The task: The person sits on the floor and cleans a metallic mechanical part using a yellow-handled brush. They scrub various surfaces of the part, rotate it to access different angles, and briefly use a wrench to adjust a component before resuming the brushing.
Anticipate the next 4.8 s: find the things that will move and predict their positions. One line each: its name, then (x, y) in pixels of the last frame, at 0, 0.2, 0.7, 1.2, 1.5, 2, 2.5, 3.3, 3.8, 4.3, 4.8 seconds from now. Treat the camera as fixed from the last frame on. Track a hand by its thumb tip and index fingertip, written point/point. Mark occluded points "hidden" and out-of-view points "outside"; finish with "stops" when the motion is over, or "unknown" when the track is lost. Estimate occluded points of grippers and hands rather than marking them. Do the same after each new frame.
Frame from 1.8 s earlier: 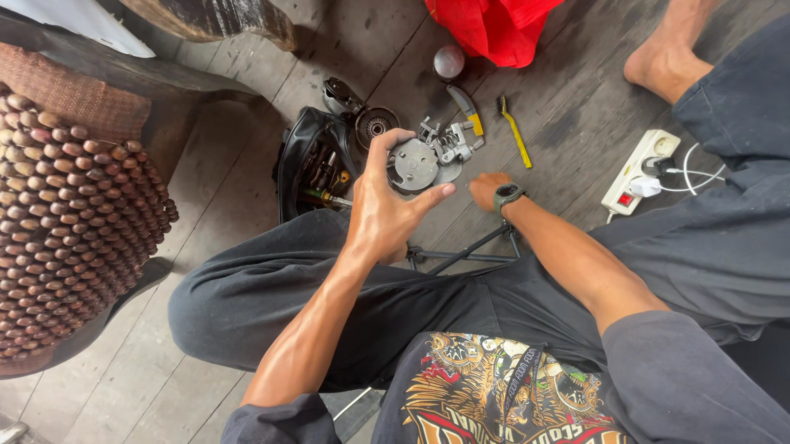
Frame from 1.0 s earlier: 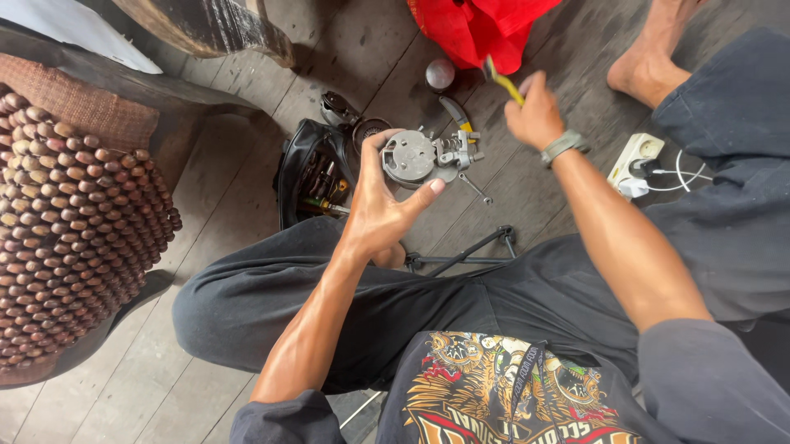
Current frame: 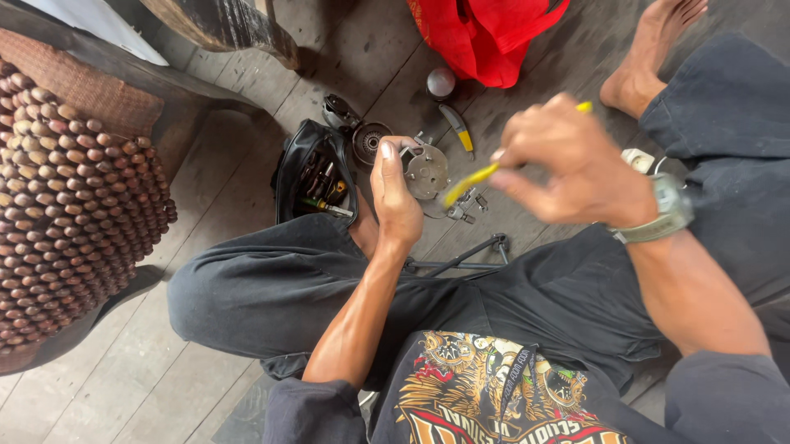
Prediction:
gray metal mechanical part with domed housing: (431, 176) (430, 179) (438, 181) (437, 185) (439, 185) (435, 181) (430, 183) (424, 181) (425, 185) (420, 182) (412, 177)
yellow-handled brush: (506, 160) (519, 128) (548, 104) (531, 127) (536, 131) (510, 158) (502, 164) (502, 168) (505, 151) (514, 133) (503, 148)
left hand: (383, 149)/(418, 154) (378, 150)/(419, 152) (386, 149)/(427, 157) (385, 152)/(428, 156) (385, 152)/(431, 158) (380, 150)/(425, 155) (376, 148)/(420, 156) (370, 145)/(412, 155) (374, 147)/(417, 155) (367, 147)/(410, 155) (359, 147)/(399, 151)
right hand: (488, 176)/(506, 172) (502, 141)/(530, 141) (514, 129)/(536, 128) (496, 153)/(522, 144) (500, 150)/(526, 142) (482, 178)/(504, 175) (483, 184)/(502, 178) (488, 191)/(505, 184) (503, 169)/(520, 162) (520, 144)/(541, 143) (498, 168)/(520, 163)

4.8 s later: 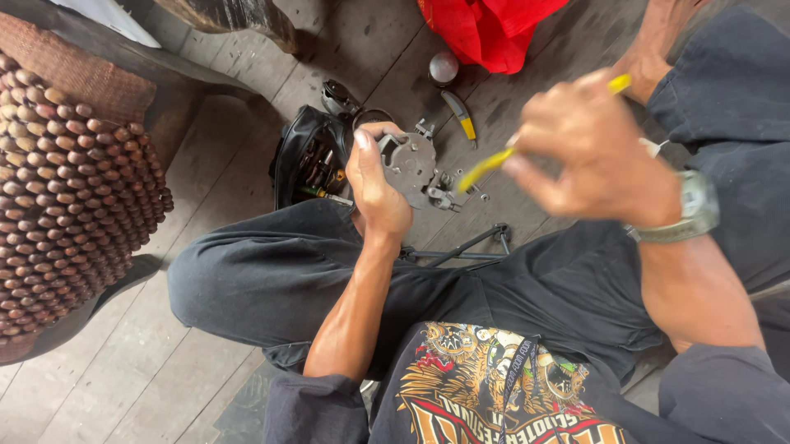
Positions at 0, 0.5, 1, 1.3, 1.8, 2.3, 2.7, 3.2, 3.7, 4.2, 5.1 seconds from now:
gray metal mechanical part with domed housing: (415, 168) (411, 165) (410, 164) (410, 164) (409, 165) (408, 163) (407, 164) (398, 157) (411, 153) (407, 147) (404, 143)
yellow-handled brush: (531, 143) (510, 167) (538, 147) (525, 163) (557, 126) (553, 129) (544, 147) (576, 96) (504, 135) (476, 157) (502, 133)
left hand: (360, 137)/(401, 141) (350, 137)/(394, 139) (347, 136)/(390, 135) (348, 138)/(389, 135) (348, 139)/(390, 139) (348, 137)/(388, 137) (344, 139)/(386, 138) (337, 137)/(376, 133) (383, 131)/(407, 132) (374, 129)/(389, 115) (374, 125)/(397, 113)
right hand: (504, 159)/(526, 154) (487, 183)/(510, 180) (507, 169)/(531, 163) (498, 184)/(518, 177) (526, 143)/(556, 141) (521, 148)/(546, 137) (513, 171)/(535, 167) (548, 110)/(574, 109) (498, 139)/(496, 123) (469, 162)/(471, 169) (495, 136)/(498, 136)

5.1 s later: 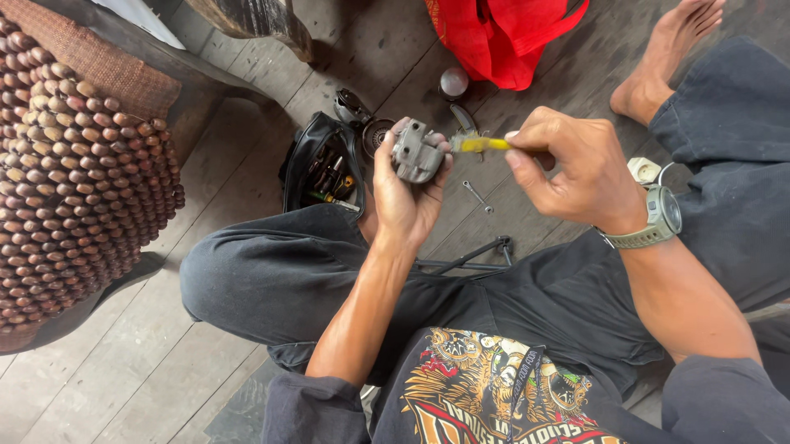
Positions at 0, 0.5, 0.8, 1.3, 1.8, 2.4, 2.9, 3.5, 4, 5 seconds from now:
gray metal mechanical part with domed housing: (417, 152) (445, 163) (450, 162) (451, 165) (450, 167) (441, 166) (448, 170) (441, 167) (441, 154) (446, 152)
yellow-handled brush: (516, 144) (506, 149) (500, 158) (514, 152) (534, 143) (557, 125) (535, 138) (578, 112) (540, 139) (510, 162)
left hand: (390, 133)/(412, 123) (416, 135)/(447, 152) (419, 132)/(451, 156) (417, 138)/(459, 151) (419, 140)/(450, 153) (411, 136)/(449, 154) (420, 138)/(460, 153) (409, 138)/(448, 153) (416, 145)/(451, 144) (410, 132)/(452, 145)
right hand: (509, 147)/(511, 147) (488, 156)/(494, 167) (481, 170)/(490, 180) (495, 162)/(507, 164) (516, 153)/(523, 154) (543, 130)/(553, 131) (514, 146)/(527, 149) (555, 125)/(561, 129) (529, 141)/(531, 133) (487, 170)/(499, 180)

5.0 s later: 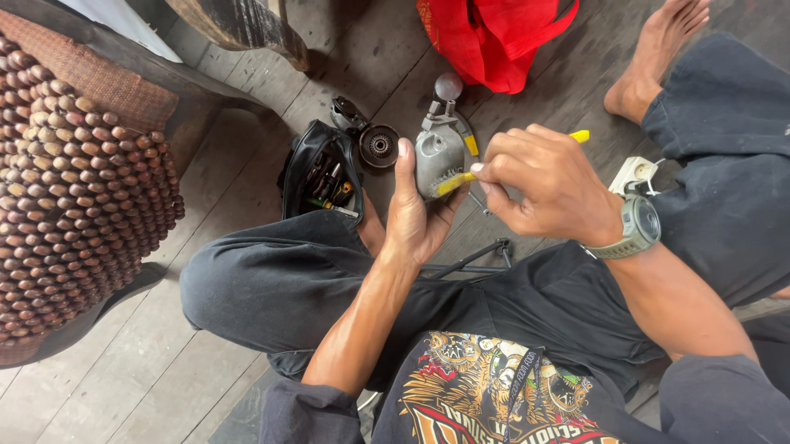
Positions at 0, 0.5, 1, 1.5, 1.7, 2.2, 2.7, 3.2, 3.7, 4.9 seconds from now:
gray metal mechanical part with domed housing: (438, 157) (442, 161) (431, 148) (436, 152) (437, 152) (444, 151) (424, 154) (423, 154) (425, 156) (419, 150)
yellow-handled brush: (501, 165) (524, 144) (514, 151) (532, 124) (528, 127) (532, 125) (508, 159) (483, 169) (484, 168) (518, 159)
left hand: (402, 137)/(444, 149) (411, 138)/(447, 158) (392, 141)/(427, 137) (404, 153)/(424, 133) (404, 152)/(422, 137) (430, 159)/(426, 156) (420, 155)/(405, 140) (408, 152)/(406, 121) (414, 150)/(413, 123) (401, 156)/(393, 124)
right hand: (478, 173)/(491, 183) (499, 150)/(511, 165) (489, 159)/(495, 168) (521, 129)/(521, 124) (513, 131)/(514, 125) (520, 122)/(519, 117) (501, 161)/(501, 149) (478, 164)/(477, 162) (475, 168)/(476, 165) (490, 163)/(492, 170)

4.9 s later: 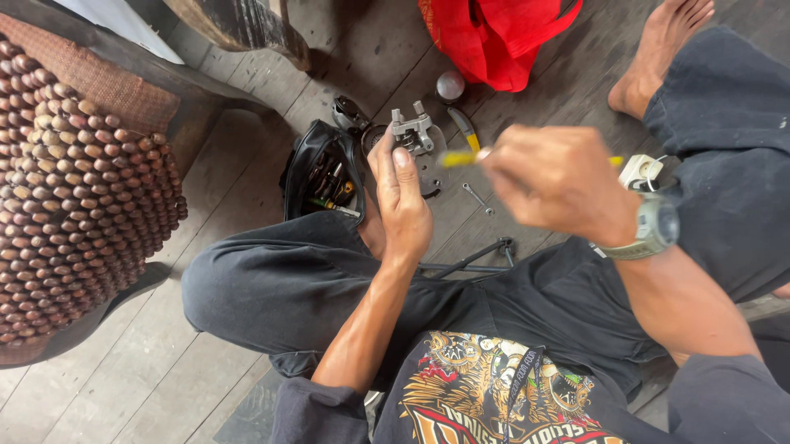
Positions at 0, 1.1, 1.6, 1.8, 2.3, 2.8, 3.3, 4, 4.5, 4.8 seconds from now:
gray metal mechanical part with domed housing: (418, 150) (423, 161) (434, 170) (432, 171) (431, 173) (432, 179) (430, 175) (429, 172) stops
yellow-handled brush: (518, 159) (504, 172) (513, 164) (517, 150) (525, 165) (540, 130) (537, 137) (489, 185) (498, 171) (497, 175)
left hand: (401, 157)/(393, 124) (394, 146)/(420, 138) (408, 148)/(444, 143) (409, 151)/(445, 142) (408, 148)/(447, 134) (404, 155)/(457, 141) (404, 147)/(454, 132) (406, 147)/(450, 138) (399, 143)/(448, 138) (393, 144)/(443, 135)
right hand: (490, 163)/(491, 170) (479, 180)/(489, 192) (484, 168)/(498, 190) (493, 149)/(503, 166) (491, 164)/(501, 185) (520, 129)/(520, 131) (516, 140)/(518, 139) (463, 192)/(480, 205) (466, 174)/(486, 193) (466, 180)/(486, 198)

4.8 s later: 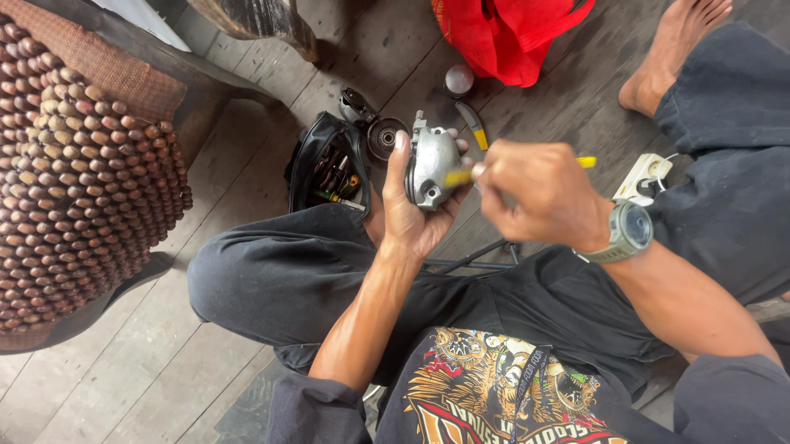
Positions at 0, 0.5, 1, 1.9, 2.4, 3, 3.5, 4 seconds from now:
gray metal mechanical part with domed housing: (432, 165) (429, 165) (423, 164) (420, 161) (418, 161) (408, 163) stops
yellow-handled brush: (509, 170) (508, 157) (485, 178) (483, 183) (473, 193) (474, 194) (475, 195) (492, 190)
left hand: (402, 137)/(453, 129) (405, 139)/(449, 130) (393, 137)/(440, 130) (389, 138)/(415, 124) (384, 141)/(407, 117) (370, 147)/(390, 111) (373, 152)/(391, 108) (361, 144)/(394, 102)
right hand: (477, 175)/(497, 193) (481, 160)/(502, 178) (462, 183)/(477, 200) (458, 192)/(475, 205) (454, 196)/(464, 211) (459, 198)/(466, 214) (458, 202)/(466, 216) (473, 196)/(480, 206)

